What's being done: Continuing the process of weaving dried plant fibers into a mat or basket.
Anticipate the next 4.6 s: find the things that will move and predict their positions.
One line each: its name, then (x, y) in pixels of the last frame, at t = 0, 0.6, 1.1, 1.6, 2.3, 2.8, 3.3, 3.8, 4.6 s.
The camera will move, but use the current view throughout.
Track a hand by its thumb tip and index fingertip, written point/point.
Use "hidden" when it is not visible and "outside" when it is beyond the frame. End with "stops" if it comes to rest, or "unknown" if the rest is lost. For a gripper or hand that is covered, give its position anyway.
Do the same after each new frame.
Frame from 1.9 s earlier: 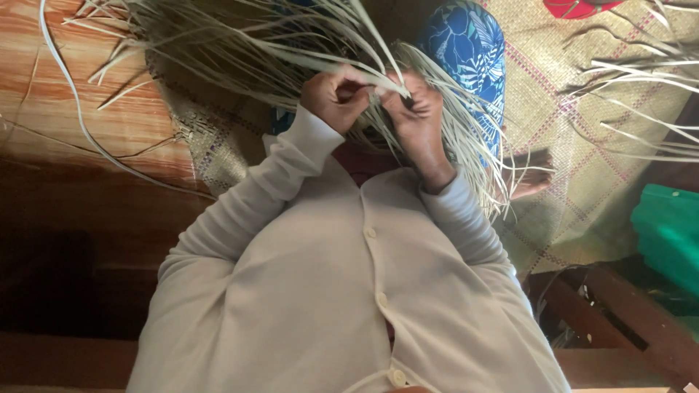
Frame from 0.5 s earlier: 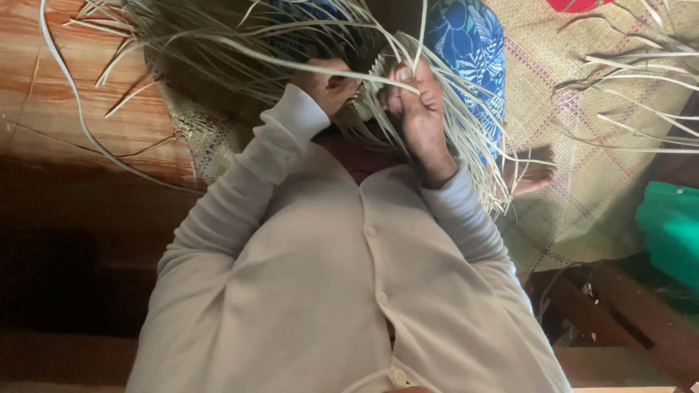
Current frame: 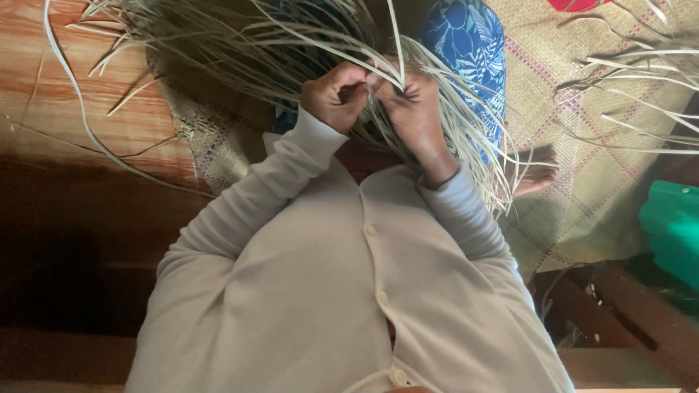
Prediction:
left hand: (369, 87)/(367, 81) (364, 86)/(363, 87) (351, 81)/(363, 75) (364, 79)/(362, 82) (363, 87)/(361, 77) (365, 75)/(361, 72) (353, 78)/(360, 73) (361, 83)/(363, 72) (357, 83)/(358, 77)
right hand: (373, 79)/(370, 65) (377, 92)/(373, 90) (395, 76)/(392, 73) (392, 75)/(389, 73) (377, 85)/(373, 70) (375, 104)/(374, 99) (397, 72)/(394, 75) (385, 79)/(383, 57) (366, 105)/(371, 100)

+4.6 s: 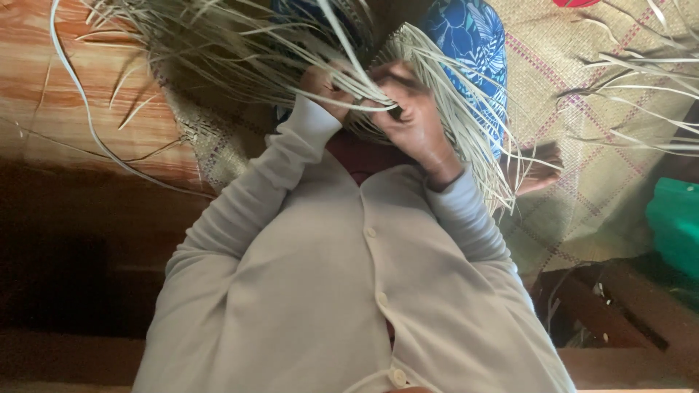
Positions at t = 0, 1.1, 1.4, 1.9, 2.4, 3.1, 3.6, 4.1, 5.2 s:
right hand: (366, 106)/(370, 101) (389, 71)/(383, 72) (382, 82)/(376, 65) (371, 93)/(378, 90) (403, 62)/(399, 74) (385, 99)/(382, 95) (383, 95)/(380, 88) (386, 110)/(380, 101) (386, 111)/(381, 104)

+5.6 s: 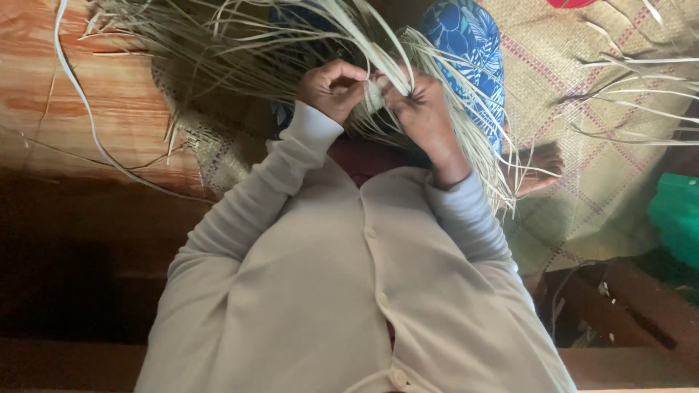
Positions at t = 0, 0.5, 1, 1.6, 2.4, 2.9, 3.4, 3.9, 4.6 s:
partly woven straw basket with long loose fibers: (375, 95) (381, 89) (406, 84) (424, 89) (420, 83) (419, 75) (374, 93) (351, 99) (353, 93)
left hand: (361, 88)/(363, 81) (362, 82)/(365, 79) (393, 79)/(387, 91) (415, 93)/(414, 92) (356, 103)/(399, 25) (345, 34)/(356, 22) (167, 68)/(164, 29) (326, 108)/(337, 98) (340, 91)/(340, 77)
right hand: (387, 96)/(376, 87) (381, 108)/(383, 105) (514, 165)/(531, 170) (498, 73)/(489, 48) (485, 145)/(485, 122) (488, 141)/(484, 124) (460, 144)/(473, 110) (400, 141)/(415, 96) (369, 106)/(362, 102)

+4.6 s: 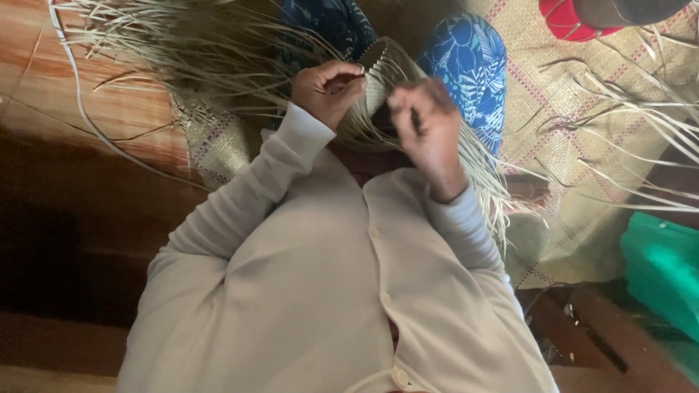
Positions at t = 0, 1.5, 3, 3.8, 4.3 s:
left hand: (360, 86)/(363, 72) (365, 81)/(364, 88) (374, 80)/(371, 89) (378, 83)/(373, 90) (368, 83)/(362, 99)
right hand: (394, 105)/(388, 99) (380, 119)/(372, 116) (506, 83)/(500, 77) (418, 113)/(413, 95) (420, 99)/(399, 107)

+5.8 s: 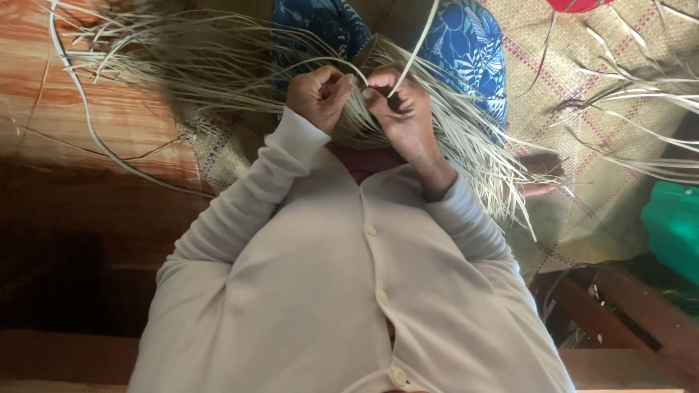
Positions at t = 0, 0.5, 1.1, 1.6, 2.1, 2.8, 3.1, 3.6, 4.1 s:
left hand: (350, 81)/(347, 90) (338, 89)/(344, 84) (352, 93)/(351, 84) (345, 82)/(342, 85) (347, 79)/(343, 85) (348, 92)/(349, 86) (346, 98)/(352, 91) (350, 97)/(351, 93) (351, 80)/(351, 82)
right hand: (367, 95)/(367, 90) (385, 85)/(376, 86) (382, 81)/(373, 75) (362, 94)/(364, 91) (388, 86)/(382, 92) (385, 79)/(377, 80) (366, 84)/(361, 68) (369, 93)/(365, 97) (388, 83)/(380, 83)

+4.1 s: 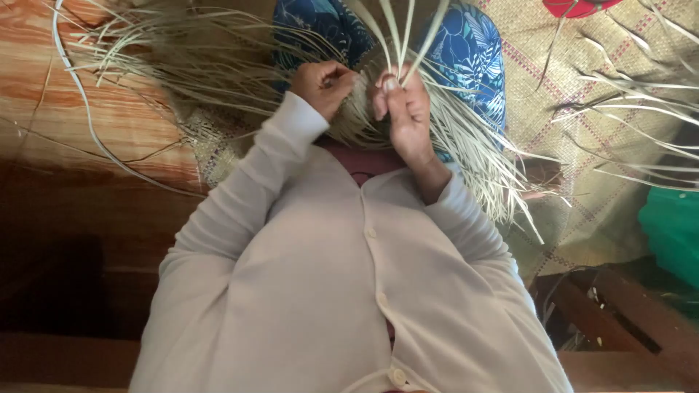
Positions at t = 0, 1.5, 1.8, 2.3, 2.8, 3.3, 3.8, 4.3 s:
left hand: (352, 80)/(352, 82) (351, 96)/(349, 87) (353, 98)/(352, 98) (357, 87)/(356, 88) (338, 93)/(349, 85) (351, 93)/(351, 85) (352, 100)/(351, 94) (348, 98)/(354, 94)
right hand: (388, 83)/(381, 83) (363, 91)/(357, 81) (365, 93)/(359, 88) (376, 98)/(368, 89) (394, 75)/(387, 70) (387, 77)/(382, 72) (363, 92)/(360, 79) (368, 109)/(361, 98)

